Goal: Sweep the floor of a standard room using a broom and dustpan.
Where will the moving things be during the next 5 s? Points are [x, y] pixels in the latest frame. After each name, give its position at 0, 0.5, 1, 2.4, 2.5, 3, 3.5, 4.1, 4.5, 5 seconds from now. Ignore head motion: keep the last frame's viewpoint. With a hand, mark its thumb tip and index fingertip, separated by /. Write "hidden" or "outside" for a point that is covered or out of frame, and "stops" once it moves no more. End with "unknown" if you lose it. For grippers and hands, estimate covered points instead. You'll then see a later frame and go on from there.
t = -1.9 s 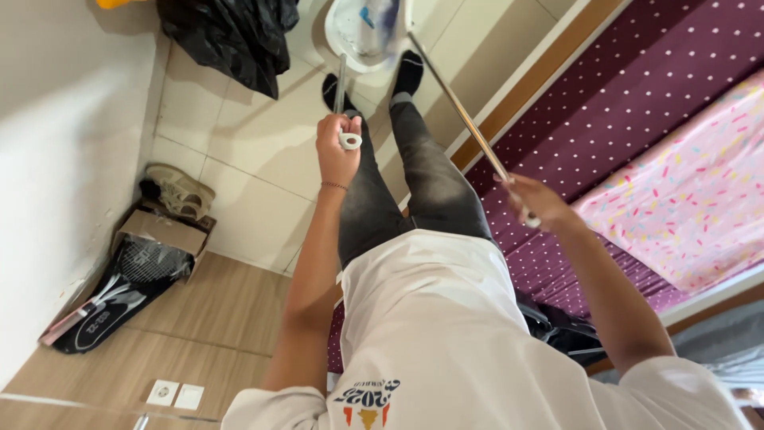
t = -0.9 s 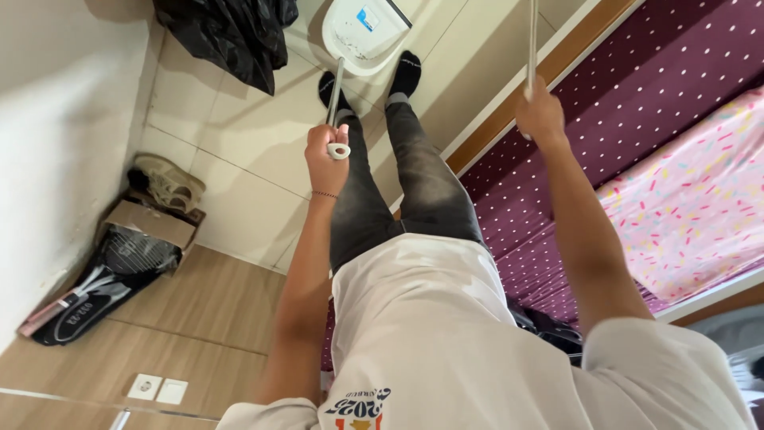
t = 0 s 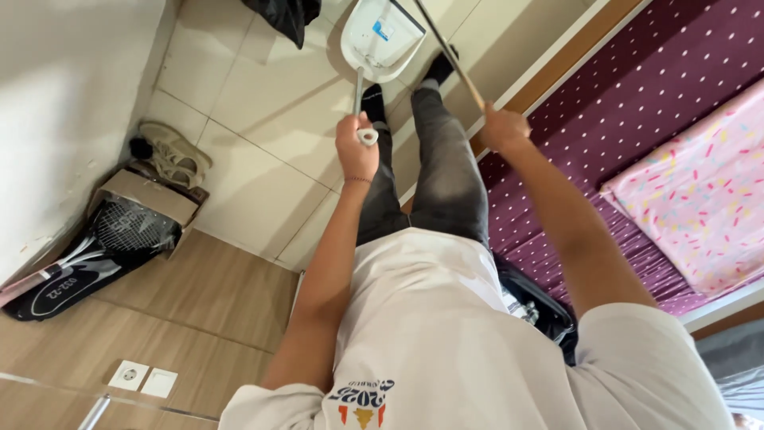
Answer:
white long-handled dustpan: [378, 43] [387, 65] [391, 61] [375, 73] [378, 76] [353, 75] [345, 83] [324, 128] [295, 152] [263, 174]
metal-handled broom with purple head: [442, 43] [469, 87] [523, 93] [470, 123] [446, 129] [438, 133] [393, 129] [463, 166] [409, 166] [324, 194]
left hand: [365, 116]/[361, 132] [373, 118]/[367, 131] [372, 113]/[364, 128] [344, 89]/[338, 93] [343, 84]/[335, 92] [320, 98]/[318, 99] [319, 91]/[313, 95] [253, 165]/[249, 175] [225, 191]/[219, 207] [231, 200]/[228, 206]
right hand: [489, 126]/[490, 105] [525, 160]/[521, 144] [538, 165]/[543, 150] [459, 189]/[460, 183] [443, 187]/[446, 180] [447, 211]/[448, 197] [410, 197]/[414, 184] [451, 219]/[458, 211] [390, 216]/[405, 209] [344, 255]/[352, 239]

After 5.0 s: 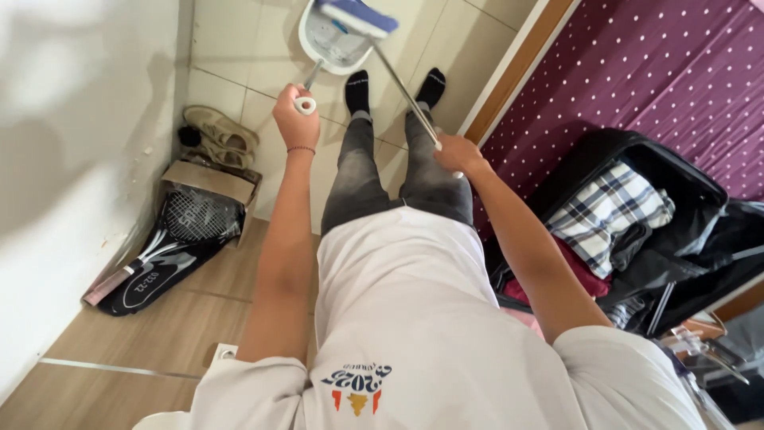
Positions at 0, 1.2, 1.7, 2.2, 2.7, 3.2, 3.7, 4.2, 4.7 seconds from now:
white long-handled dustpan: [334, 44] outside outside hidden hidden hidden outside outside outside
metal-handled broom with purple head: [399, 84] outside outside hidden hidden hidden outside outside outside
left hand: [303, 88]/[302, 97] outside outside unknown
right hand: [436, 153]/[439, 135] [552, 121]/[553, 96] outside outside unknown

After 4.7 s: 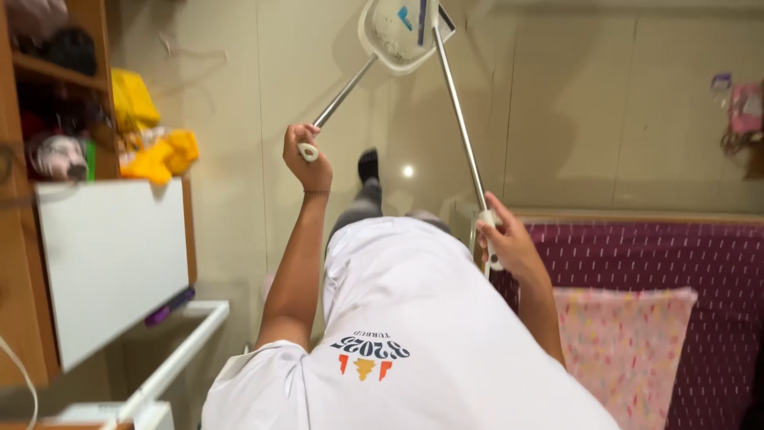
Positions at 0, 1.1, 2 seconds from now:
white long-handled dustpan: [398, 32] outside outside
metal-handled broom with purple head: [455, 105] outside outside
left hand: [301, 129]/[312, 143] outside outside
right hand: [479, 226]/[487, 195] outside outside

